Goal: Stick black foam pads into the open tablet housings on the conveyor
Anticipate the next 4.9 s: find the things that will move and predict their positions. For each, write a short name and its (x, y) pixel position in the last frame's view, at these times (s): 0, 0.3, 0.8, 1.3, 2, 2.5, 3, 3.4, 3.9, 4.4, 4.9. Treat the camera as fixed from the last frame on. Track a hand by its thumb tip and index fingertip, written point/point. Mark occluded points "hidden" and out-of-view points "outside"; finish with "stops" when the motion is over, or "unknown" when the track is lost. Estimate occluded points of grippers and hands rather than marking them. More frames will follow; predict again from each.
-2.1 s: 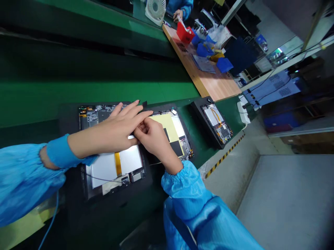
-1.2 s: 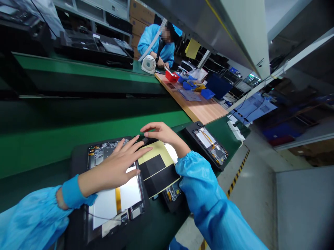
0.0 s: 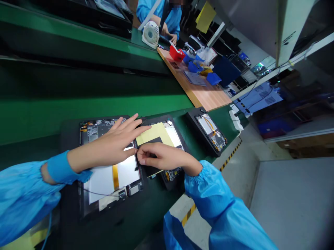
open tablet housing on black tray: (111, 165) (111, 165) (111, 165) (111, 165) (111, 165) (111, 165) (111, 165) (110, 173) (122, 63) (101, 8) (98, 42)
small black foam pad: hidden hidden hidden hidden hidden hidden (139, 116) (60, 109) outside outside hidden
left hand: (137, 146)/(148, 128) (139, 146)/(148, 127) (132, 141)/(148, 126) (132, 140)/(147, 125) (135, 142)/(145, 125) (135, 142)/(145, 125) (139, 141)/(144, 123) (76, 122)/(73, 106) outside unknown
right hand: (141, 162)/(143, 164) (139, 157)/(143, 160) (136, 155)/(138, 158) (136, 155)/(136, 156) (133, 153)/(134, 151) (132, 195)/(136, 170) (140, 179)/(137, 168) (125, 178)/(132, 160) (142, 62)/(139, 70) (85, 10)/(89, 20) unknown

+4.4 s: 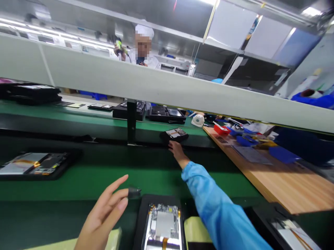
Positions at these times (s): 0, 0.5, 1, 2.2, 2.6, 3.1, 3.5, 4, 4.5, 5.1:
open tablet housing on black tray: (175, 134) (169, 145) stops
small black foam pad: (134, 193) outside hidden outside outside outside outside outside outside outside
left hand: (124, 195)/(121, 179) outside outside outside outside outside outside outside outside outside
right hand: (169, 136)/(168, 137) outside unknown

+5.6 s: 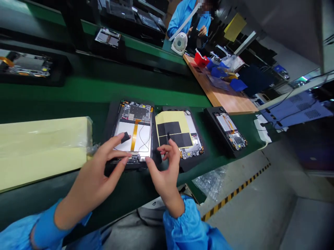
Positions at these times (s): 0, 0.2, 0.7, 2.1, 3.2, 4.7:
small black foam pad: (126, 137) (135, 149) (133, 143) (147, 141) hidden (147, 148)
left hand: (125, 158)/(120, 134) (132, 169)/(132, 148) (135, 167)/(137, 143) (145, 157)/(153, 143) (142, 149)/(155, 133) (123, 163)/(153, 153)
right hand: (150, 157)/(168, 140) (142, 148)/(156, 127) (154, 148)/(161, 129) (153, 132)/(159, 117) (160, 156)/(152, 157) (152, 155)/(151, 161)

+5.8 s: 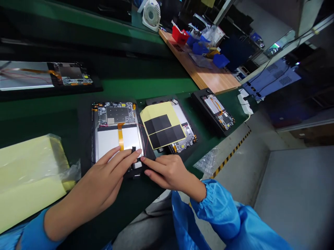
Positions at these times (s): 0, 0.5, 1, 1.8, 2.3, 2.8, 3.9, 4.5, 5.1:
small black foam pad: (134, 149) (132, 147) (140, 155) (142, 163) (142, 164) hidden hidden hidden hidden
left hand: (118, 169)/(142, 152) (118, 170)/(137, 151) (118, 170)/(129, 145) (141, 163)/(137, 146) (141, 160)/(135, 141) (142, 144)/(140, 122) (141, 125)/(157, 123) (141, 118)/(157, 113) (139, 131)/(165, 118)
right hand: (144, 173)/(138, 161) (144, 172)/(135, 159) (145, 157)/(138, 144) (145, 163)/(147, 159) (152, 158)/(153, 166) (167, 131)/(168, 112) (149, 151)/(154, 135) (145, 151)/(147, 138) (144, 151)/(151, 139)

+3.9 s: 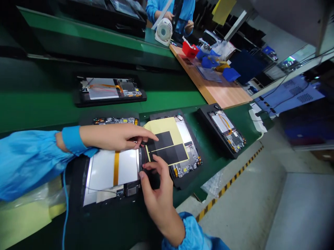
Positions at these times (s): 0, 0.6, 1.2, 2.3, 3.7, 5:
left hand: (140, 144)/(157, 142) (141, 137)/(159, 131) (137, 151)/(166, 138) (139, 137)/(161, 132) (138, 138)/(156, 128) (133, 121)/(144, 99)
right hand: (146, 174)/(152, 157) (141, 174)/(144, 162) (141, 174)/(149, 161) (138, 166)/(140, 148) (134, 154)/(136, 156) (124, 186)/(139, 158)

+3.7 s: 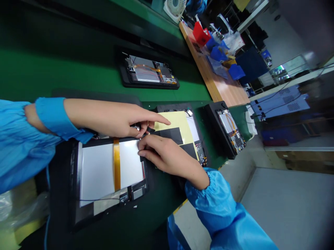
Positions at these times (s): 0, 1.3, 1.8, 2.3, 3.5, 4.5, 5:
open tablet housing on black tray: (112, 161) (114, 158) (131, 64) outside outside stops
open tablet housing on black tray: (150, 72) (150, 72) (150, 72) (150, 72) (185, 76) (147, 163) (119, 145)
left hand: (144, 133)/(163, 122) (148, 114)/(160, 84) unknown
right hand: (139, 153)/(141, 155) (127, 193)/(142, 156) (149, 40)/(149, 57) outside (204, 73)/(210, 67) (228, 118)/(236, 70) (120, 103)/(113, 64)

